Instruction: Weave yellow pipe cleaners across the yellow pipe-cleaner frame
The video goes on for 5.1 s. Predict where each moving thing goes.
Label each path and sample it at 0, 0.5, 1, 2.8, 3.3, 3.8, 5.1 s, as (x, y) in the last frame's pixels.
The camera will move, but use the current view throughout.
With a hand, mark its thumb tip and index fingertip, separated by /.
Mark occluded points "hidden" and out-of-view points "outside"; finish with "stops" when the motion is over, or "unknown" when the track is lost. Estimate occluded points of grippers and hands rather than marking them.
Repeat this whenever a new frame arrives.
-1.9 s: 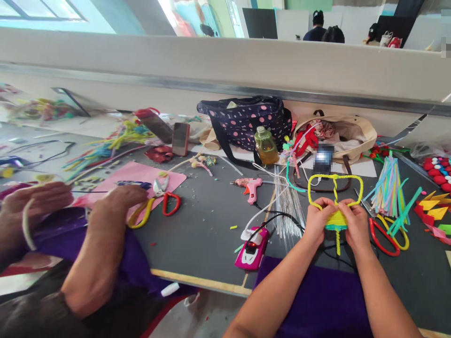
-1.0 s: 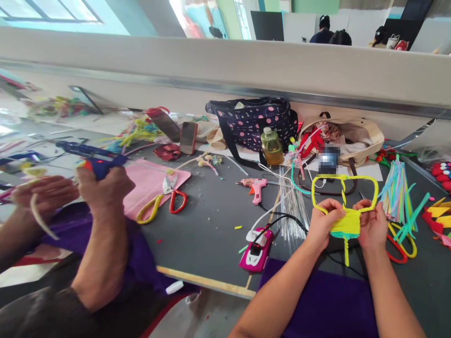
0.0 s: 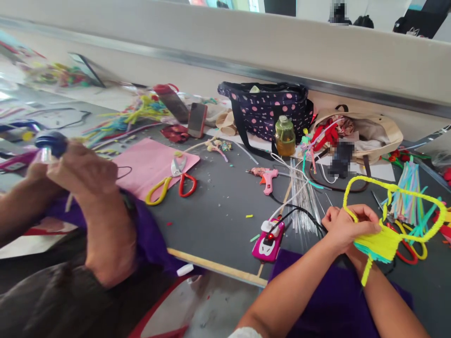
yellow pipe-cleaner frame with woven yellow and teal panel: (373, 219) (380, 225) (381, 224) (382, 224) (378, 223) (378, 223) (364, 213)
right hand: (344, 202)/(346, 209) (355, 208)/(346, 212) (351, 207)/(343, 209) unknown

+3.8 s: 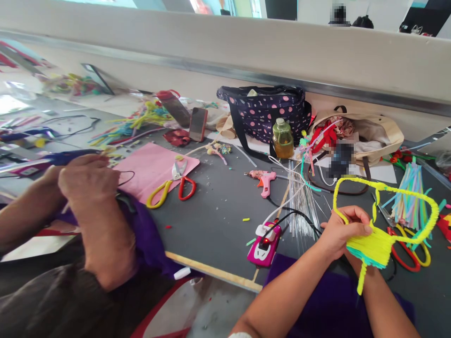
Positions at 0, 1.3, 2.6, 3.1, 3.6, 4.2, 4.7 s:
yellow pipe-cleaner frame with woven yellow and teal panel: (374, 230) (360, 219) (352, 214) (354, 217) (368, 233) (371, 238) (378, 250)
small bunch of thin silver wires: hidden hidden hidden (379, 249) (378, 232) (378, 214) hidden
left hand: (377, 233)/(366, 229) (360, 221)/(354, 219) (352, 218)/(346, 214) (355, 222)/(349, 218) (367, 239)/(360, 232) (370, 244)/(363, 236) (376, 258)/(371, 246)

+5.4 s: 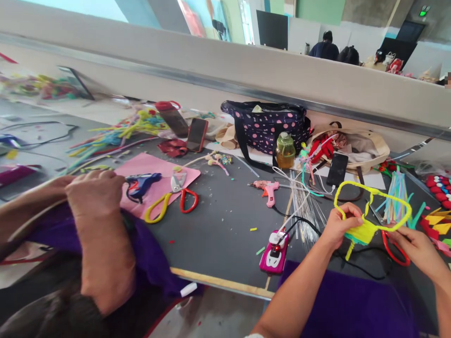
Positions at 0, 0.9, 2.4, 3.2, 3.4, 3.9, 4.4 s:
yellow pipe-cleaner frame with woven yellow and teal panel: (365, 222) (361, 214) (354, 209) (354, 210) (353, 210) (354, 210) (357, 212)
small bunch of thin silver wires: hidden (386, 211) (371, 230) (368, 229) (367, 229) (368, 227) (372, 226)
left hand: (366, 222)/(360, 221) (363, 217)/(357, 216) (355, 212)/(351, 211) stops
right hand: (391, 234)/(385, 233) (393, 222)/(380, 217) (371, 236)/(367, 232) (368, 235)/(364, 232) (368, 235)/(365, 231) (369, 233)/(366, 230) (372, 228)/(369, 224)

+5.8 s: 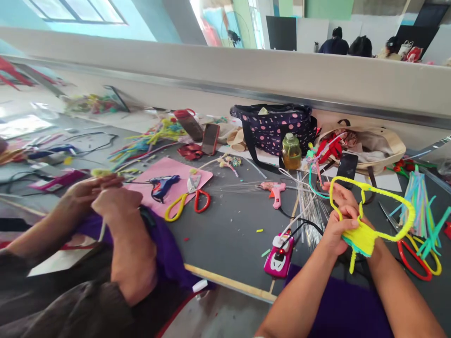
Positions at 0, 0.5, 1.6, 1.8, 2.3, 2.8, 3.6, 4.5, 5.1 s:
yellow pipe-cleaner frame with woven yellow and teal panel: (362, 223) (361, 213) (364, 215) (364, 215) (364, 215) (364, 215) (366, 216) (371, 221) (370, 218)
left hand: (361, 225)/(355, 222) (362, 214)/(356, 213) (366, 214)/(361, 216) (369, 217)/(360, 215) (369, 219)/(360, 216) (367, 218)/(360, 216) (367, 216)/(361, 216) (370, 217)/(367, 218) (375, 219)/(368, 217)

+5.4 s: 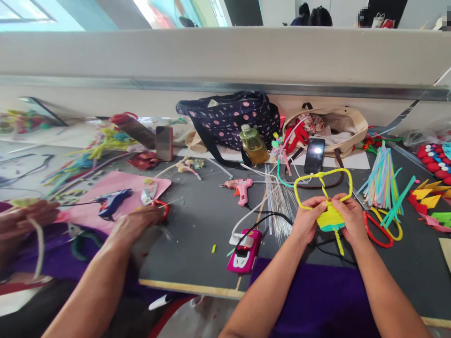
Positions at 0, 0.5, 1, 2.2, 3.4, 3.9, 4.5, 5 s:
right hand: (334, 201)/(335, 201) (333, 202)/(334, 202) (333, 202)/(333, 204) (333, 203)/(333, 203) (331, 203)/(331, 204) (332, 203)/(332, 204) (330, 204)/(330, 205) (337, 199)/(339, 193)

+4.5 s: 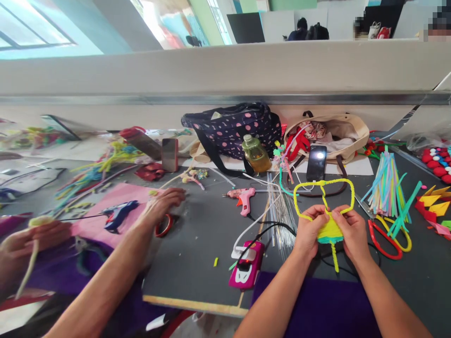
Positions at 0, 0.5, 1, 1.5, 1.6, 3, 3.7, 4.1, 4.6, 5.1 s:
right hand: (334, 214)/(334, 214) (341, 209)/(343, 202) (333, 216)/(333, 212) (336, 215)/(334, 212) (336, 215)/(334, 212) (333, 219)/(333, 216) (333, 222)/(333, 219) (334, 221)/(333, 215) (335, 220)/(331, 214) (340, 221)/(334, 217)

